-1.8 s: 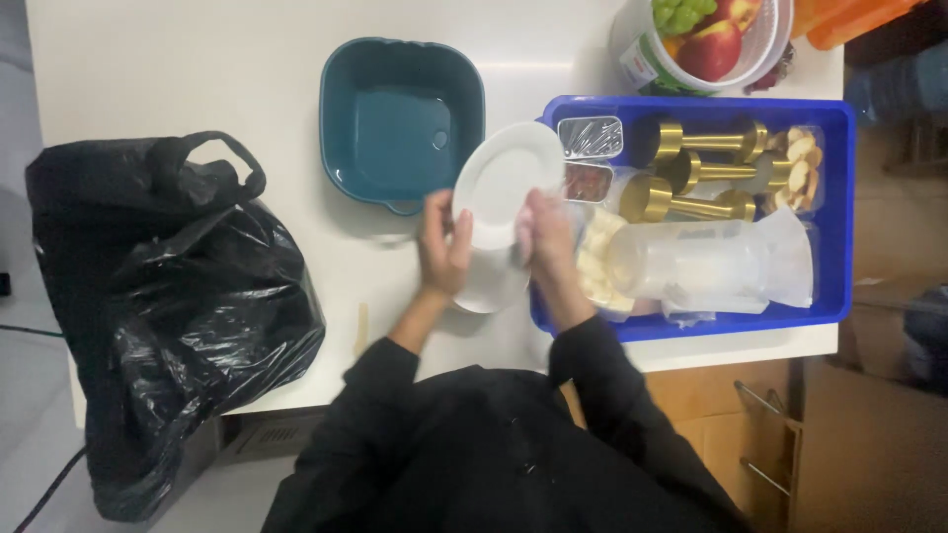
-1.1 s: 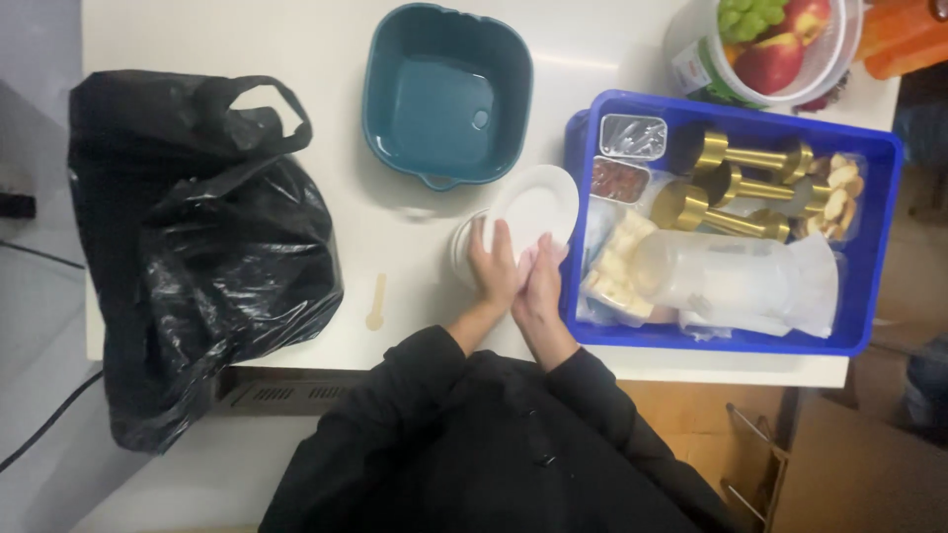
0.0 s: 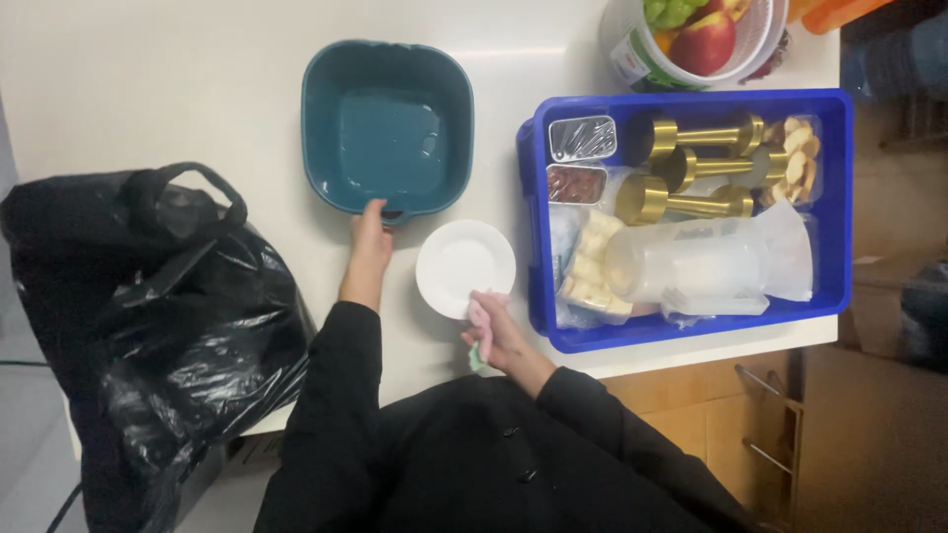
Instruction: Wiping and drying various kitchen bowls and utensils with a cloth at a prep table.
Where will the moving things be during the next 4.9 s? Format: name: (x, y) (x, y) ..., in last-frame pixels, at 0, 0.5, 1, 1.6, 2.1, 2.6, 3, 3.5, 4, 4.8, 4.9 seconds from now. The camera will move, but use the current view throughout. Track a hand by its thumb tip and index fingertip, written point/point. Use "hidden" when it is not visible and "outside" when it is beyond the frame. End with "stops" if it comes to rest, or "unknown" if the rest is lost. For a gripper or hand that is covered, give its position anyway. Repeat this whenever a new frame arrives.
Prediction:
small white plate: (465, 268) (458, 165) (464, 146) (464, 146) (464, 146) (461, 150) (432, 157) (425, 219) (460, 185) (352, 198) (342, 183)
teal plastic basin: (388, 130) (239, 99) (328, 312) (408, 340) (425, 325) stops
pink and green cloth: (478, 332) (467, 231) (500, 260) (565, 349) (580, 341) (471, 137) (445, 143) (436, 252) (449, 250) (505, 218) (507, 212)
left hand: (383, 197)/(380, 189) (278, 232)/(270, 214) (338, 397)/(328, 373) (389, 399)/(390, 389) (376, 255)/(380, 264) (422, 161)/(403, 162) (396, 153)/(391, 158) (364, 225)/(381, 217) (402, 204)/(408, 188) (292, 222)/(307, 207) (292, 209)/(295, 189)
right hand: (475, 292)/(472, 303) (465, 195)/(459, 204) (492, 240)/(487, 242) (591, 325)/(565, 316) (593, 342)/(594, 306) (487, 174)/(486, 130) (461, 175)/(446, 135) (470, 278)/(440, 248) (461, 253)/(448, 222) (502, 201)/(503, 201) (493, 165)/(517, 169)

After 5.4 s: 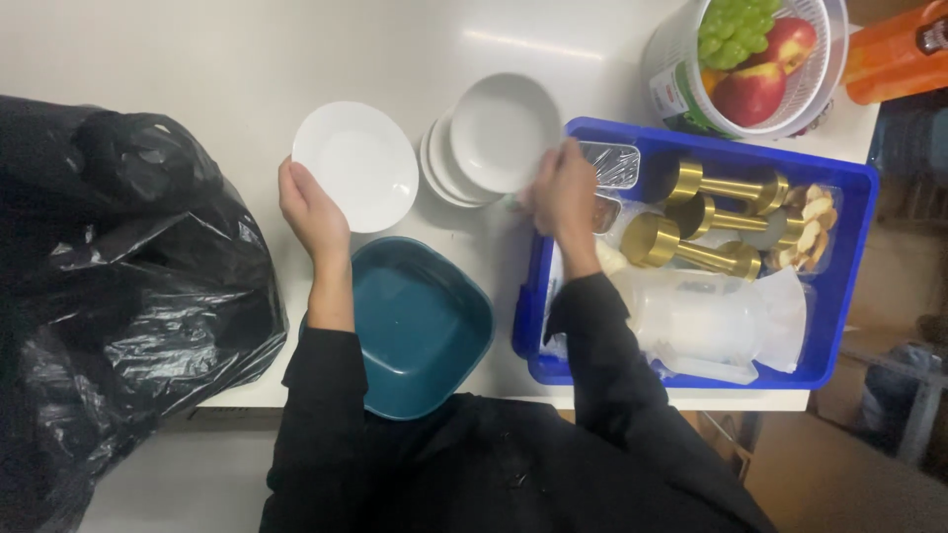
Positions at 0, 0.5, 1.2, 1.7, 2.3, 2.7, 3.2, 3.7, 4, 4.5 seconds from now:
small white plate: (355, 166) (467, 145) (496, 134) (496, 134) (496, 134) (496, 134) (496, 134) (496, 134) (496, 134) hidden
shallow white bowl: (505, 133) (585, 128) (518, 178) (482, 180) (483, 183) (462, 170) (510, 202) (435, 160) (476, 149) (483, 149)
pink and green cloth: (536, 200) (597, 208) (584, 154) (513, 168) (530, 167) (632, 240) (530, 223) (550, 277) (577, 337) (569, 446)
left hand: (296, 166)/(307, 152) (414, 119)/(417, 119) (465, 159)/(478, 129) (432, 164)/(444, 126) (426, 167)/(438, 134) (365, 155)/(419, 128) (459, 230)/(463, 166) (380, 143)/(387, 122) (431, 126)/(432, 115) (397, 221)/(373, 193)
right hand: (551, 150)/(557, 162) (626, 153)/(619, 149) (578, 172)/(586, 160) (530, 216)/(509, 177) (520, 214)/(500, 171) (649, 218)/(648, 190) (545, 224)/(574, 182) (559, 255)/(552, 239) (601, 306)/(547, 296) (578, 434)/(557, 415)

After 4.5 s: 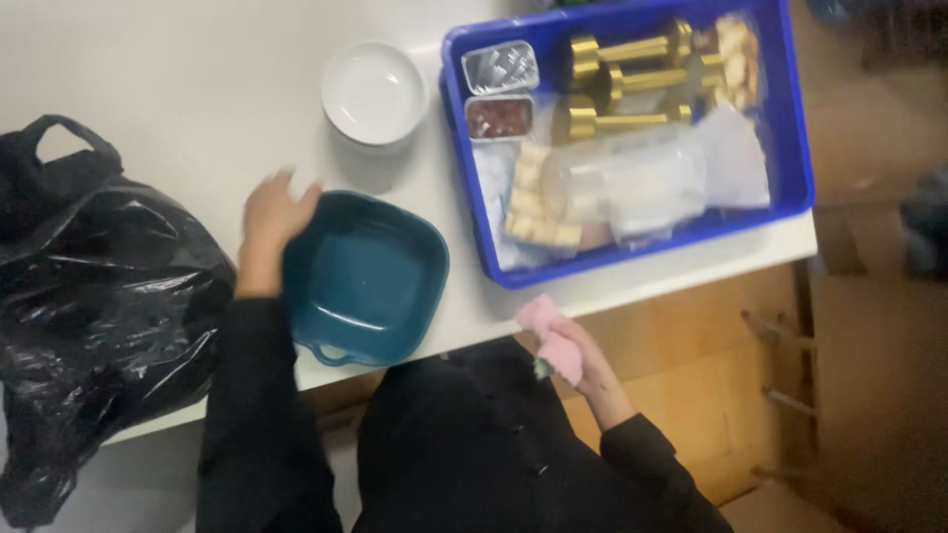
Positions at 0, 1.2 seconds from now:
teal plastic basin: (363, 278) (764, 189)
pink and green cloth: (551, 341) (784, 426)
left hand: (317, 183)/(291, 167) (675, 228)/(660, 202)
right hand: (553, 324)/(533, 317) (812, 424)/(794, 409)

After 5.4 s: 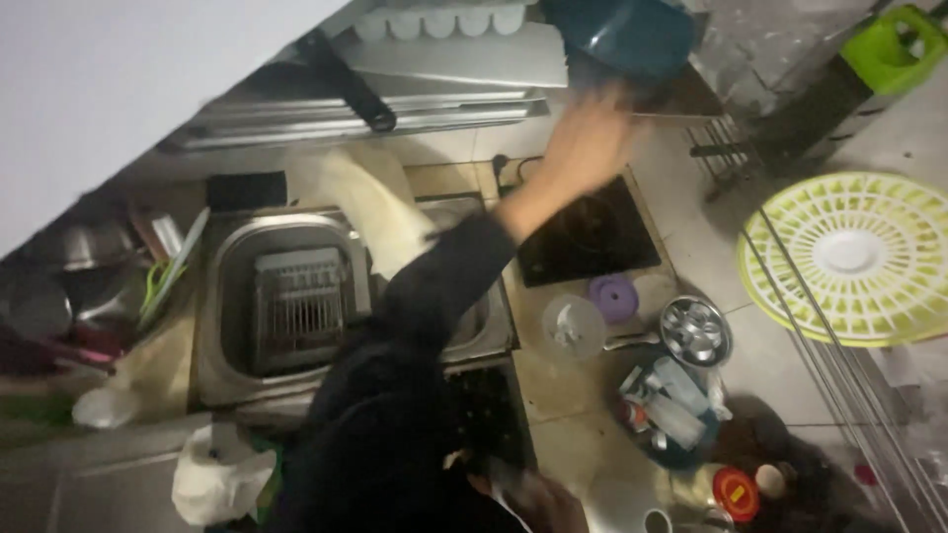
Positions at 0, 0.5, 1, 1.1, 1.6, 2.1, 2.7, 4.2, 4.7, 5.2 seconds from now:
pink and green cloth: hidden (534, 242) (451, 164) (491, 133) (440, 170) (449, 164) (444, 169) (378, 381) (431, 435) outside
large steel basin of utensils: (92, 281) (92, 281) (92, 281) (92, 281) (92, 281) (92, 281) (92, 281) (203, 334) (278, 378) outside
small steel bowl: hidden hidden hidden hidden hidden hidden hidden (207, 316) (363, 344) outside
mesh strainer with red handle: hidden hidden hidden hidden hidden hidden hidden hidden (288, 373) outside
left hand: (632, 131)/(623, 101) (323, 177)/(339, 164) (297, 115)/(288, 112) (297, 128)/(293, 122) (271, 149)/(266, 130) (234, 172)/(222, 156) (189, 297)/(203, 300) (195, 365)/(191, 371) (244, 451)/(252, 456) (347, 509)/(363, 493)

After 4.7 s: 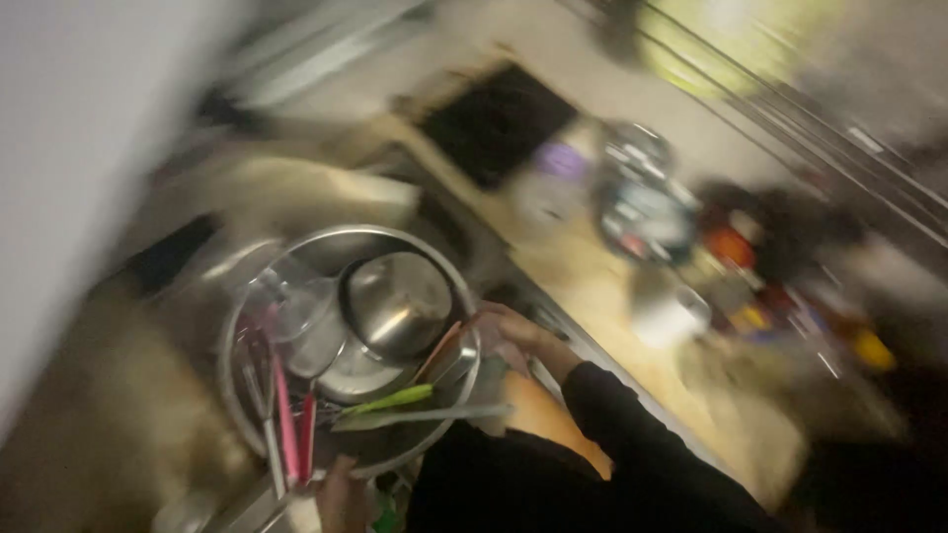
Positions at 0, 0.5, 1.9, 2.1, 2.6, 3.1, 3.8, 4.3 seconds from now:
pink and green cloth: (501, 338) outside outside outside outside outside outside outside
large steel basin of utensils: (353, 352) (604, 428) outside outside outside outside outside outside
small steel bowl: (397, 305) (633, 452) outside outside outside outside outside outside
mesh strainer with red handle: (348, 363) (550, 414) outside outside outside outside outside outside
left hand: (347, 453)/(356, 454) (465, 440)/(469, 423) outside outside outside outside outside outside
right hand: (479, 313)/(464, 311) outside outside outside outside outside outside outside

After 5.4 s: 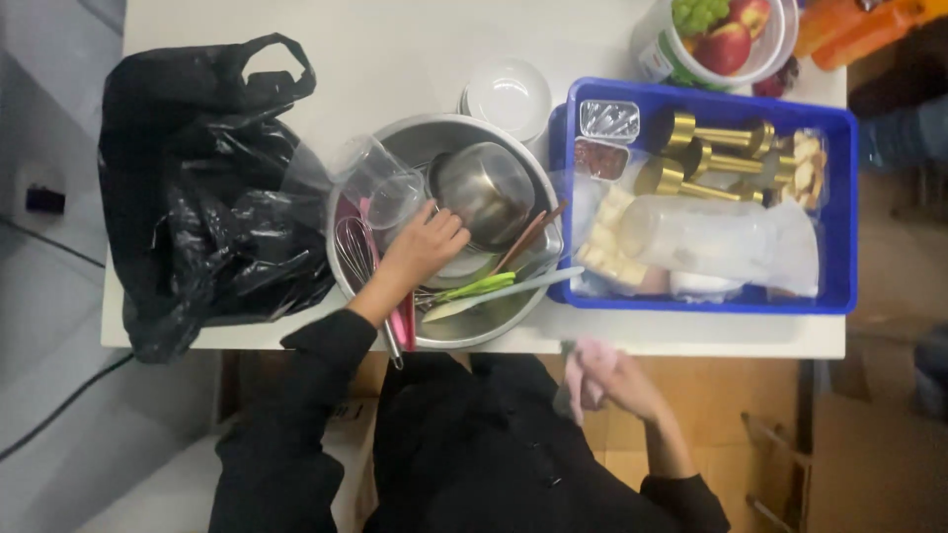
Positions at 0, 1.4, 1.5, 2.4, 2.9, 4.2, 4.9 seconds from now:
pink and green cloth: (588, 376) (512, 181) (506, 118) (631, 43) (613, 77) (487, 188) (517, 179)
small steel bowl: (483, 194) (427, 172) (444, 181) (617, 4) (585, 38) (596, 25) (596, 25)
mesh strainer with red handle: (452, 266) (452, 266) (452, 266) (452, 266) (451, 240) (502, 181) (488, 193)
left hand: (453, 246)/(458, 237) (340, 180)/(367, 205) (342, 174)/(371, 198) (453, 164)/(448, 142) (420, 260)/(400, 250) (488, 293)/(498, 280) (490, 289)/(482, 278)
right hand: (586, 359)/(568, 349) (506, 223)/(498, 169) (526, 188)/(519, 130) (642, 18)/(636, 36) (606, 74)/(615, 80) (508, 211)/(507, 181) (532, 227)/(525, 208)

